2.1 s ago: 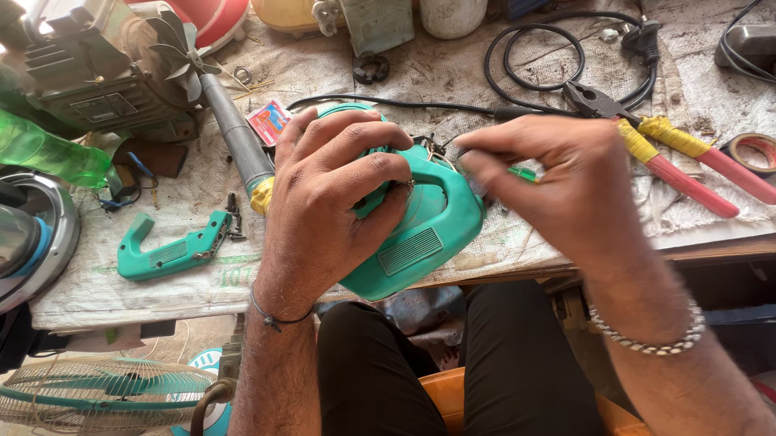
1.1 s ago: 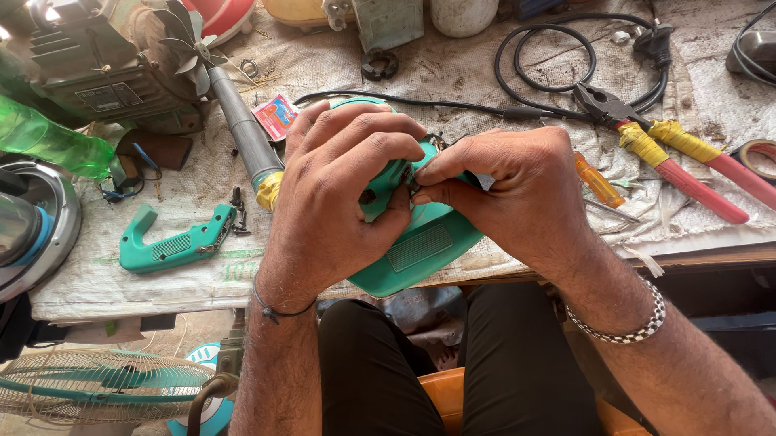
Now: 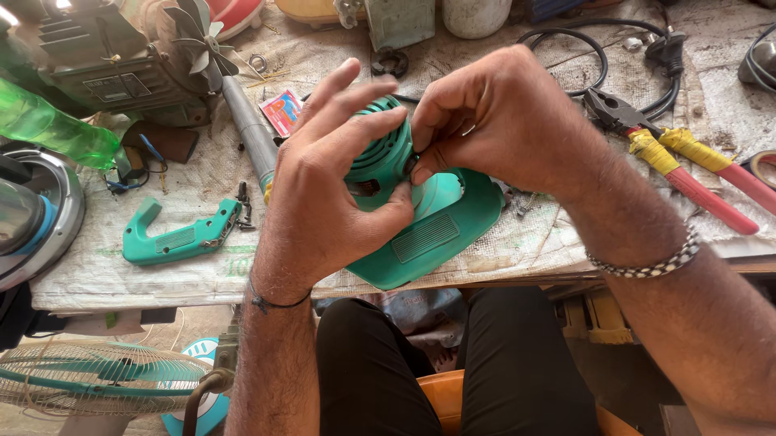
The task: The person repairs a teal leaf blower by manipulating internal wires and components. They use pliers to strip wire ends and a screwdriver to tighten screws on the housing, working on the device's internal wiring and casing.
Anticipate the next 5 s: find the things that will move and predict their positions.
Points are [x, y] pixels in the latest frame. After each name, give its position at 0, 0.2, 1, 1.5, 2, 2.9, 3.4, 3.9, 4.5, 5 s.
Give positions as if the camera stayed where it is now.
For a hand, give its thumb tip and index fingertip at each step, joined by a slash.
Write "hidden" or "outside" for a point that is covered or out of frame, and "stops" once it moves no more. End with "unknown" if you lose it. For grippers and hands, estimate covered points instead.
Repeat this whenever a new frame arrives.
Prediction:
teal leaf blower: [427, 212] [432, 215] [433, 221] [436, 221] [434, 221] [441, 215] stops
orange-handled screwdriver: [604, 183] [604, 183] [604, 183] [604, 183] [604, 183] [583, 164] [518, 197] [481, 192] [497, 188] [484, 190]
left hand: [405, 186]/[407, 113] [409, 192]/[407, 125] [414, 185]/[417, 123] [414, 184]/[414, 129] [417, 188]/[426, 138] [417, 192]/[426, 172] [419, 180]/[428, 155] [427, 186]/[426, 161] stops
right hand: [416, 164]/[414, 142] [424, 170]/[415, 150] [427, 161]/[429, 140] [427, 171]/[423, 155] [425, 173]/[434, 160] [582, 185]/[610, 165] [511, 210]/[520, 179] [487, 209]/[490, 185] [485, 200]/[492, 172] [476, 205]/[474, 178]

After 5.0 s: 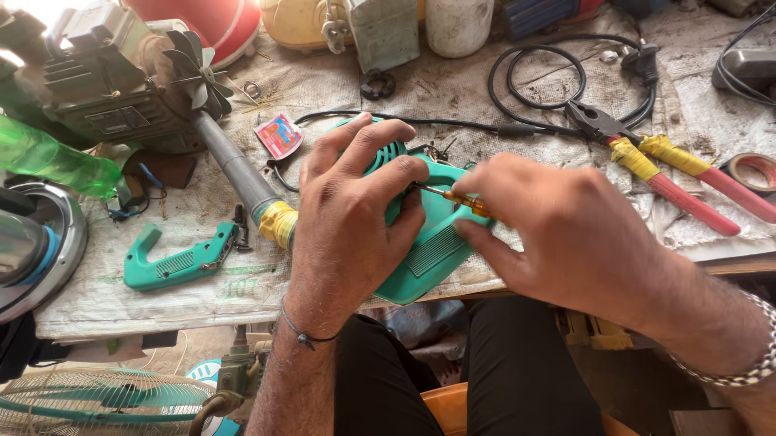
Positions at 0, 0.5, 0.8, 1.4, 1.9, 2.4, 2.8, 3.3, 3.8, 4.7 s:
teal leaf blower: [434, 223] [435, 220] [434, 219] [436, 218] [436, 217] [435, 214] [442, 216] [439, 220] [439, 220] [417, 232]
orange-handled screwdriver: [473, 203] [446, 189] [449, 190] [438, 189] [444, 188] [448, 189] [455, 194] [438, 189] [489, 205] [436, 209]
left hand: [415, 200]/[421, 174] [419, 197]/[423, 174] [417, 197]/[421, 178] [417, 199]/[428, 180] [420, 197]/[427, 180] [413, 193]/[387, 117] [419, 189]/[399, 117] [420, 198]/[405, 122] [422, 199]/[407, 124] [392, 208]/[378, 131]
right hand: [467, 218]/[464, 192] [476, 214]/[463, 186] [460, 211]/[460, 187] [478, 220]/[461, 187] [478, 218]/[462, 189] [477, 219]/[464, 190] [466, 189]/[467, 194] [494, 214]/[456, 182] [467, 212]/[466, 193] [456, 247]/[447, 206]

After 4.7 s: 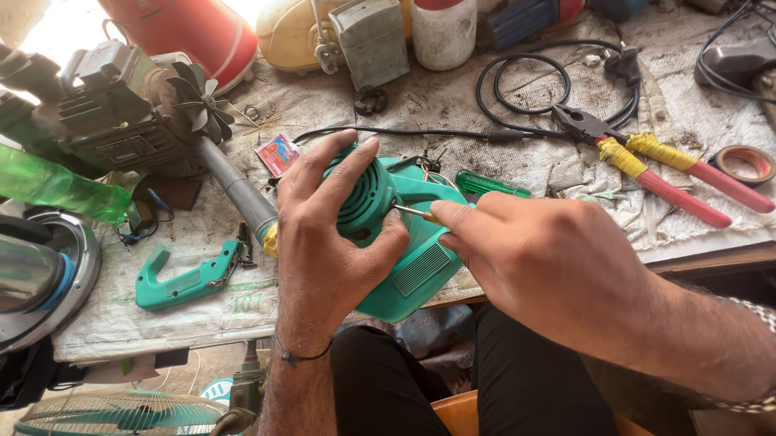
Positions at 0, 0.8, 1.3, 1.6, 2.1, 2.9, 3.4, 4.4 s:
teal leaf blower: [415, 240] [415, 242] [406, 246] [405, 247] [419, 243] [419, 241] [420, 236] [421, 224]
orange-handled screwdriver: [430, 217] [445, 211] [423, 220] [421, 220] [481, 223] [430, 210] [417, 202] [543, 154]
left hand: [390, 218]/[371, 145] [390, 221]/[367, 145] [381, 225]/[359, 149] [383, 224]/[361, 151] [397, 222]/[381, 147] [397, 214]/[379, 146] [397, 211]/[378, 141] [400, 202]/[378, 138]
right hand: [454, 252]/[442, 213] [460, 247]/[451, 209] [446, 251]/[431, 211] [451, 251]/[432, 216] [453, 233]/[439, 211] [465, 236]/[446, 206] [460, 228]/[420, 194] [509, 207]/[523, 190]

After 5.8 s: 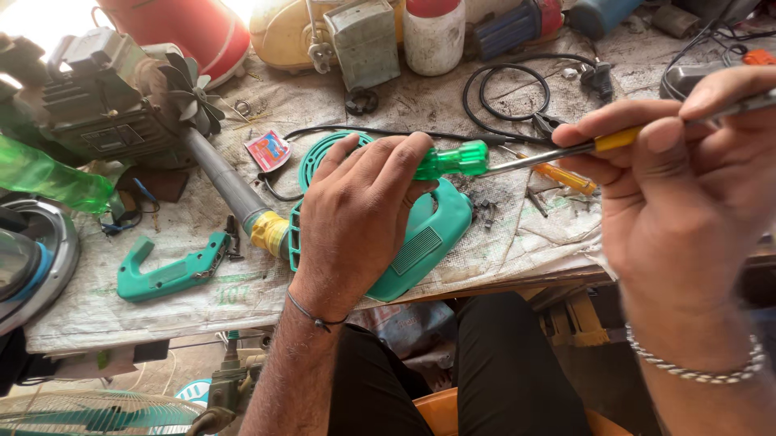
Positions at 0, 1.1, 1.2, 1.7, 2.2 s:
green-handled screwdriver: [467, 159] [463, 163] [462, 164] [459, 166] [560, 145]
left hand: [431, 184]/[424, 140] [429, 189]/[421, 151] [431, 191]/[422, 152] [433, 196]/[423, 158] [436, 197]/[370, 112]
right hand: [675, 128]/[669, 135] [520, 152]/[545, 141] [520, 148]/[541, 138] [497, 152]/[512, 134] [525, 163]/[519, 111]

